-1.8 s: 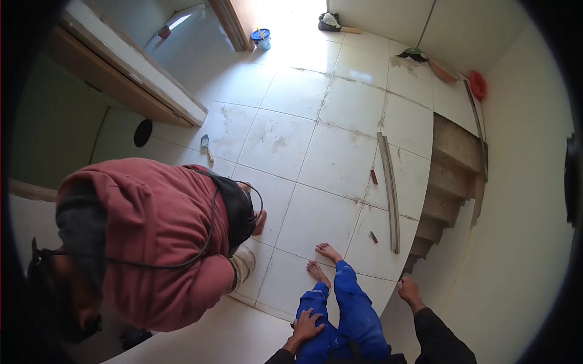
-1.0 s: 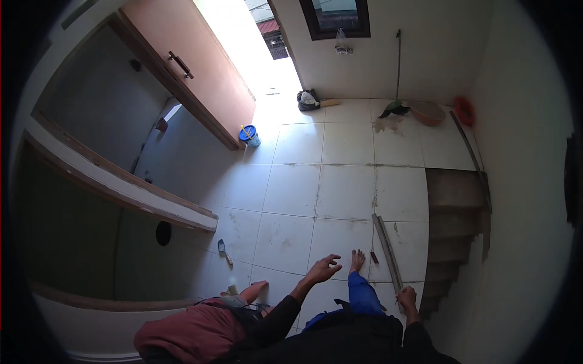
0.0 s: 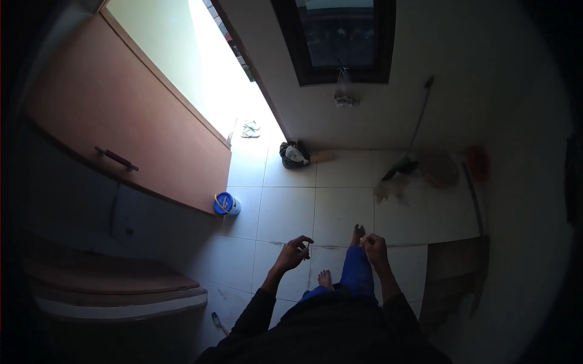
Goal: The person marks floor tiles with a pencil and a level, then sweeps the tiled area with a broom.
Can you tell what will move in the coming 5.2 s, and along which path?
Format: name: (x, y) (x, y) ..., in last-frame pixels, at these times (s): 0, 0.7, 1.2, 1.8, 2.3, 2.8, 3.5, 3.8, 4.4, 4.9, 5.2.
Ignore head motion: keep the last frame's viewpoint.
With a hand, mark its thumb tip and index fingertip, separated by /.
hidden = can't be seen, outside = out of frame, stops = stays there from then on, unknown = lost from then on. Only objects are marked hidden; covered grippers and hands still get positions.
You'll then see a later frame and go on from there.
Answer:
green broom with purple handle: (414, 135) (414, 135) (404, 178) (410, 185) (364, 220) (334, 284) (302, 299) (308, 322) outside outside outside
left hand: (307, 249)/(311, 242) (309, 205)/(309, 210) (321, 152)/(318, 155) (280, 211)/(281, 215) (234, 172)/(235, 175) (327, 153)/(326, 154) outside unknown
right hand: (362, 237)/(363, 244) (425, 92)/(426, 91) (400, 157)/(401, 159) (402, 179)/(403, 182) (354, 223)/(352, 229) (322, 294)/(321, 300) (292, 282)/(288, 285) (283, 300)/(279, 300) outside outside outside

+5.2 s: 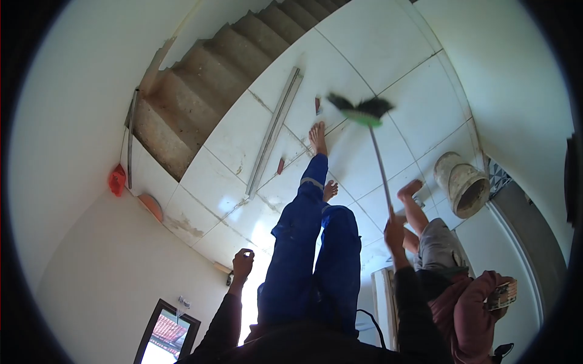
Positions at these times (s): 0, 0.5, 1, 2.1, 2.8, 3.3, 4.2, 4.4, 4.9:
green broom with purple handle: (383, 180) (422, 78) (440, 154) (455, 70) (441, 91) (383, 142) (374, 112) (360, 33) (397, 108)
left hand: (253, 253)/(252, 252) (285, 195)/(281, 191) (347, 149)/(340, 149) (329, 10)/(324, 12) outside outside outside outside outside
right hand: (388, 218)/(392, 203) (424, 126)/(431, 107) (444, 200)/(449, 189) (458, 73)/(452, 74) (439, 93)/(436, 97) (385, 143)/(382, 143) (368, 108)/(366, 117) (364, 32)/(355, 36) (396, 106)/(391, 113)

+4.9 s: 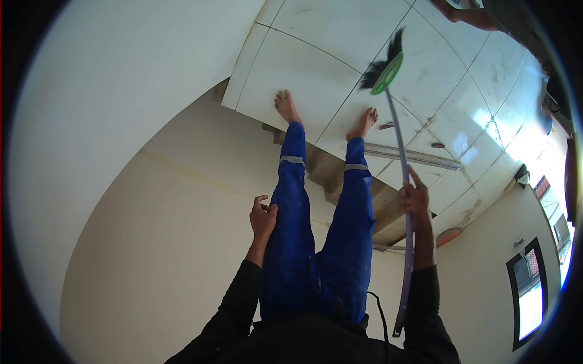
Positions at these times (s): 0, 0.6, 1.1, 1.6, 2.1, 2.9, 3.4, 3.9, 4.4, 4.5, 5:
green broom with purple handle: (404, 166) (324, 162) (277, 137) (300, 101) (435, 92) (455, 166) (405, 194) (426, 239) (414, 232) (402, 231) (423, 217)
pair of long metal bars: (414, 157) (414, 157) (414, 157) (414, 157) (414, 157) (414, 157) (414, 157) (414, 157) (414, 157) (412, 159) (435, 174)
left hand: (275, 206)/(267, 197) (284, 199)/(276, 190) (231, 204)/(225, 199) (255, 174)/(249, 167) (278, 158)/(270, 154) (238, 153)/(232, 147) (247, 145)/(243, 135) (374, 172)/(374, 156) (397, 166)/(405, 154) (397, 164)/(404, 154) (422, 180)/(425, 169)
right hand: (405, 182)/(408, 166) (332, 181)/(331, 164) (278, 146)/(282, 132) (304, 117)/(306, 103) (435, 96)/(435, 90) (452, 177)/(456, 166) (401, 201)/(413, 192) (417, 250)/(417, 245) (400, 246)/(402, 245) (388, 248)/(392, 246) (414, 224)/(419, 221)

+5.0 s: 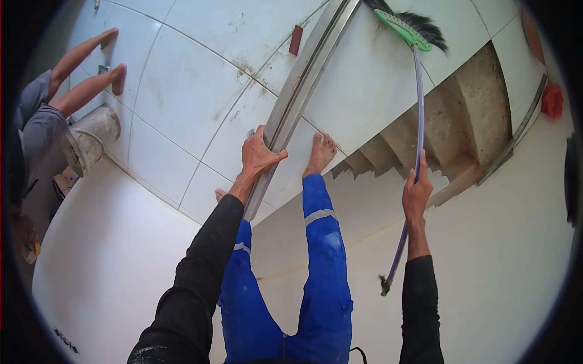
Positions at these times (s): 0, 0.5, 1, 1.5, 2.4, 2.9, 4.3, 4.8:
green broom with purple handle: (420, 136) (385, 250) (263, 231) (283, 257) (297, 284) (214, 209) (155, 168) (142, 181)
pair of long metal bars: (293, 100) (215, 142) (136, 208) (136, 229) (181, 276) (178, 287) (228, 286) (269, 289)
left hand: (284, 151)/(270, 134) (209, 204)/(203, 177) (146, 250)/(140, 235) (155, 262)/(152, 255) (206, 303)/(203, 300) (206, 311)/(206, 309) (237, 311)/(242, 309) (274, 322)/(286, 319)
right hand: (415, 174)/(423, 154) (370, 298)/(382, 285) (264, 256)/(268, 241) (285, 287)/(288, 273) (329, 342)/(323, 320) (218, 223)/(219, 202) (160, 184)/(157, 162) (139, 177)/(138, 177)

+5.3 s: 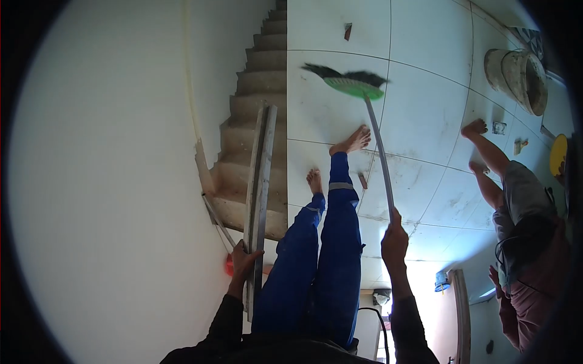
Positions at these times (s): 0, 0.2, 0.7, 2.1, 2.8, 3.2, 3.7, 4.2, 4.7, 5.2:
green broom with purple handle: (386, 182) (342, 134) (389, 235) (396, 264) (390, 263) (370, 234) (410, 205) (420, 216) (439, 200) (470, 180)
pair of long metal bars: (257, 205) (252, 221) (243, 245) (283, 287) (290, 285) (297, 257) (306, 176) (320, 156) (330, 155) (336, 149)
left hand: (262, 251)/(251, 246) (260, 260)/(252, 256) (256, 274)/(250, 269) (291, 306)/(281, 301) (292, 301)/(281, 295) (298, 267)/(286, 260) (310, 200)/(296, 195) (320, 175)/(309, 170) (329, 170)/(317, 165) (333, 166)/(319, 158)
right hand: (391, 225)/(396, 207) (353, 153)/(347, 134) (397, 261)/(397, 248) (396, 277)/(399, 267) (390, 274)/(393, 264) (374, 248)/(373, 235) (406, 234)/(413, 220) (423, 249)/(426, 237) (442, 226)/(442, 213) (469, 200)/(472, 188)

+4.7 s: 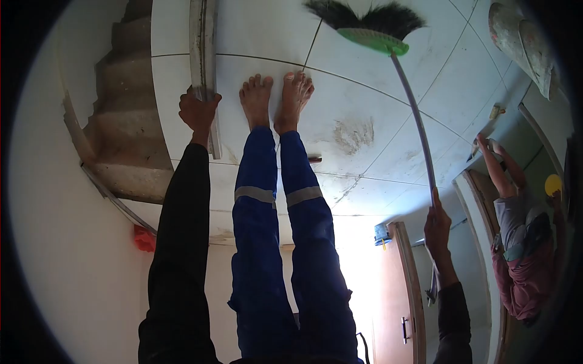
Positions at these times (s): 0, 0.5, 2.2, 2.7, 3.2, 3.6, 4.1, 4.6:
green broom with purple handle: (428, 164) (490, 144) hidden hidden hidden hidden hidden hidden
pair of long metal bars: (202, 59) (203, 49) (179, 44) stops
left hand: (218, 98)/(197, 92) (227, 92)/(201, 79) unknown
right hand: (431, 208)/(436, 188) (485, 177)/(491, 158) unknown

